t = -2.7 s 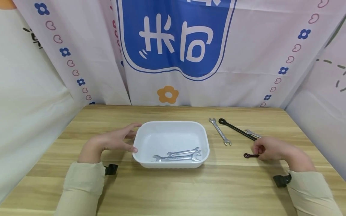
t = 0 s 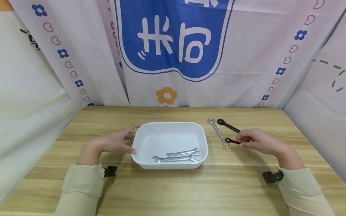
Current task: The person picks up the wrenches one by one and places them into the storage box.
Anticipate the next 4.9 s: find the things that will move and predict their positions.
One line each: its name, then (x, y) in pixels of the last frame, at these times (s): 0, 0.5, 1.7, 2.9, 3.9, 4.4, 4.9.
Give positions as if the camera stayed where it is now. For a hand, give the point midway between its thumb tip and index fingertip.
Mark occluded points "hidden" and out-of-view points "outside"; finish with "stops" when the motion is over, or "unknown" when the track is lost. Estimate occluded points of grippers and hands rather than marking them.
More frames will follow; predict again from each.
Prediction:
small dark purple combination wrench: (244, 145) (235, 139) (197, 134) (181, 140) (181, 146) stops
right hand: (233, 143) (224, 138) (186, 135) (169, 141) (169, 147) (169, 149) (169, 150)

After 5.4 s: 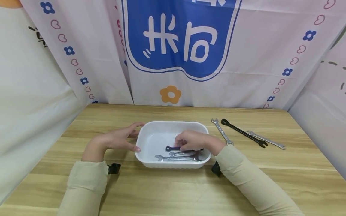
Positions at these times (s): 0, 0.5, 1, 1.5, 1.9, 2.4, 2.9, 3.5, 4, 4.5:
right hand: (173, 150) (174, 149) (173, 148) (182, 141) (200, 134) (221, 124) (241, 121) (255, 121) (260, 128) (263, 136)

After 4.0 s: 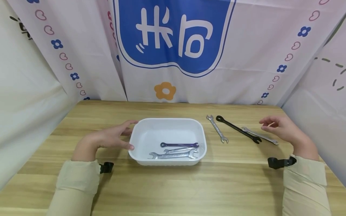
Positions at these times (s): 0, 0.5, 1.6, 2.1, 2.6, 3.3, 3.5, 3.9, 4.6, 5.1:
slim silver open-end wrench: (260, 136) (260, 136) (259, 136) (259, 136) (258, 136) (260, 134) (260, 133) (258, 130) (248, 126) (239, 127)
right hand: (255, 125) (257, 133) (259, 141) (259, 141) (255, 139) (256, 137) (256, 136) (253, 133) (245, 129) (237, 129)

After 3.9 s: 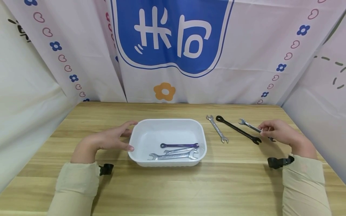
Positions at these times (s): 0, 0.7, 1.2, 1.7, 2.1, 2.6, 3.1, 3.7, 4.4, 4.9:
slim silver open-end wrench: (257, 130) (248, 126) (239, 127) (233, 127) (227, 128) (220, 127) (208, 127) (193, 125) (176, 133) (175, 137)
right hand: (253, 132) (245, 129) (237, 129) (230, 129) (226, 130) (219, 129) (208, 128) (193, 128) (176, 135) (175, 138)

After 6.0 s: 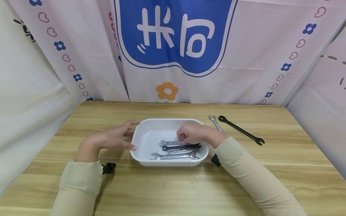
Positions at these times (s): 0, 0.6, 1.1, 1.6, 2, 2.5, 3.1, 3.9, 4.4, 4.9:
right hand: (177, 142) (177, 143) (180, 135) (206, 118) (224, 113) (230, 119) (232, 126) (237, 132) (239, 135) (241, 135)

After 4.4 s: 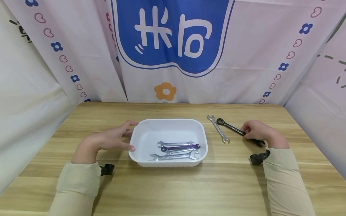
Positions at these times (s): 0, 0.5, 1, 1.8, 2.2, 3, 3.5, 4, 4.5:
long black combination wrench: (241, 132) (244, 132) (244, 132) (240, 126) (233, 122) (216, 123) (202, 126) (180, 127) (172, 132)
right hand: (237, 135) (240, 135) (239, 134) (237, 129) (231, 125) (215, 126) (202, 128) (181, 129) (173, 133)

